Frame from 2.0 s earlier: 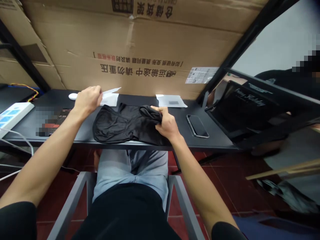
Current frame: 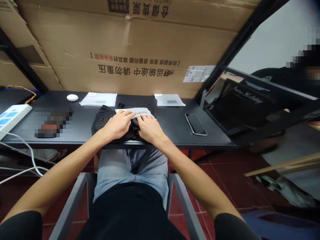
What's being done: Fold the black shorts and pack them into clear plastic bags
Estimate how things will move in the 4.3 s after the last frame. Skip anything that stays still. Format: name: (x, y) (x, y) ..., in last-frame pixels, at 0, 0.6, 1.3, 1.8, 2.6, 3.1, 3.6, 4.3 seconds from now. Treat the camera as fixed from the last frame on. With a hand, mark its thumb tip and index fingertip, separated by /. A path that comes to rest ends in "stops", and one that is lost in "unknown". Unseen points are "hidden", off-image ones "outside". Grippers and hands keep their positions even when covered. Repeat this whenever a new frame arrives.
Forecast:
frosted plastic bag: (134, 113) (136, 113) (134, 118) (135, 118) (131, 115) (129, 113) (138, 99) (168, 98)
left hand: (130, 120)/(137, 114) (131, 117)/(138, 111) (122, 123)/(115, 130) (119, 124)/(113, 127) (116, 120)/(110, 123) (115, 108)/(110, 113) (129, 106)/(132, 117) (129, 126)/(131, 118)
right hand: (141, 126)/(136, 116) (136, 122)/(134, 114) (136, 127)/(134, 129) (120, 126)/(121, 125) (132, 125)/(134, 128) (150, 123)/(151, 123) (147, 106)/(144, 98) (170, 102)/(170, 97)

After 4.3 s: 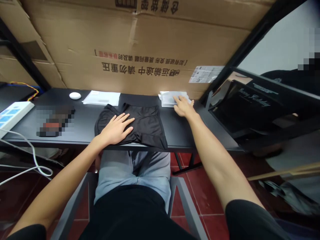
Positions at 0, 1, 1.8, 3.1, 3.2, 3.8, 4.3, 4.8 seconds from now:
black shorts: (135, 126) (135, 125) (142, 127) (140, 119) (138, 120) (132, 121) (138, 121) (141, 122)
left hand: (132, 127)/(134, 119) (126, 106)/(127, 103) (119, 130)/(122, 124) (113, 107)/(114, 106) (114, 107)/(115, 106) (99, 123)/(103, 119) (130, 114)/(140, 112) (130, 120)/(121, 125)
right hand: (175, 104)/(174, 98) (157, 106)/(154, 105) (161, 131)/(159, 129) (162, 114)/(162, 114) (161, 114)/(160, 114) (130, 129)/(121, 124) (137, 127)/(133, 126) (147, 132)/(140, 126)

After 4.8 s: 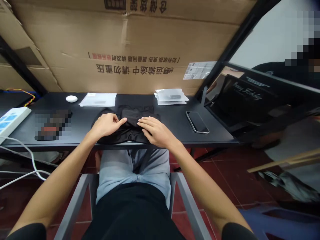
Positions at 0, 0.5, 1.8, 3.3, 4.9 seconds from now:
black shorts: (132, 119) (135, 117) (143, 116) (163, 113) (132, 133)
frosted plastic bag: (98, 99) (98, 99) (98, 99) (128, 100) (139, 116)
left hand: (126, 119)/(118, 124) (132, 113)/(129, 116) (144, 115)/(141, 114) (122, 104)/(125, 103) (133, 120)/(132, 123)
right hand: (144, 130)/(136, 124) (135, 134)/(127, 125) (152, 128)/(144, 122) (164, 120)/(162, 106) (140, 134)/(127, 133)

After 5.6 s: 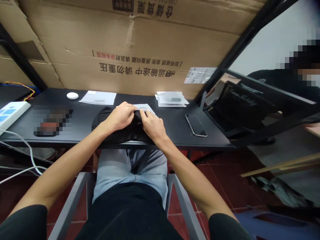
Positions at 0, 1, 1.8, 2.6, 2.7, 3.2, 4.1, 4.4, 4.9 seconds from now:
frosted plastic bag: (142, 109) (136, 115) (136, 116) (136, 116) (134, 115) (132, 114) (181, 77) (174, 94) (175, 94)
left hand: (132, 112)/(137, 114) (130, 119)/(129, 113) (122, 122)/(116, 127) (120, 122)/(115, 127) (120, 121)/(114, 126) (115, 111)/(111, 118) (130, 135)/(136, 127) (128, 134)/(135, 126) (126, 113)/(128, 107)
right hand: (146, 118)/(140, 110) (141, 124)/(137, 120) (128, 127)/(127, 128) (123, 126)/(126, 128) (125, 125)/(129, 128) (152, 124)/(155, 127) (185, 82)/(183, 72) (171, 99)/(170, 94) (158, 100)/(154, 96)

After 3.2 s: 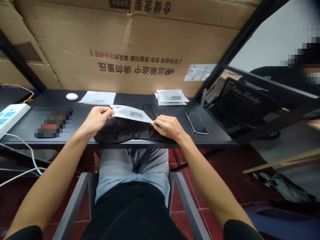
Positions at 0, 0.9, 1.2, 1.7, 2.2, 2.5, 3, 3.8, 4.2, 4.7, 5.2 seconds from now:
black shorts: (127, 130) (127, 130) (127, 130) (127, 130) (130, 122) (131, 120) (131, 122) (130, 122) (133, 122) (136, 120) (131, 120)
frosted plastic bag: (132, 113) (181, 74) (174, 93) stops
left hand: (115, 111)/(111, 118) (131, 134)/(137, 126) (129, 134)/(135, 125) (126, 113)/(127, 107) (119, 104)/(121, 103) (119, 108)/(120, 107) (114, 147)/(119, 131) (106, 114)/(97, 119) (104, 118)/(98, 121) (124, 110)/(120, 102) (122, 115)/(116, 119)
right hand: (153, 123)/(155, 126) (184, 80)/(182, 70) (171, 98)/(169, 93) (158, 99)/(154, 95) (147, 102)/(146, 103) (151, 105)/(150, 104) (154, 144)/(150, 128) (151, 117)/(148, 112) (117, 139)/(118, 124) (150, 121)/(143, 115) (126, 138)/(122, 127)

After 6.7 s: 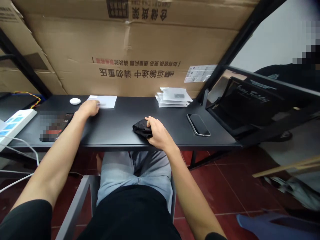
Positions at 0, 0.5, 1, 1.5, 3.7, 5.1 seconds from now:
black shorts: (142, 128) (149, 126) (129, 135) (136, 128) hidden hidden
frosted plastic bag: hidden (123, 115) (134, 118) (137, 117) (134, 119) (136, 120)
right hand: (152, 135)/(144, 126) (156, 130)/(147, 118) (138, 133)/(124, 131) (146, 127)/(135, 120) (127, 132)/(124, 127) (156, 127)/(154, 125)

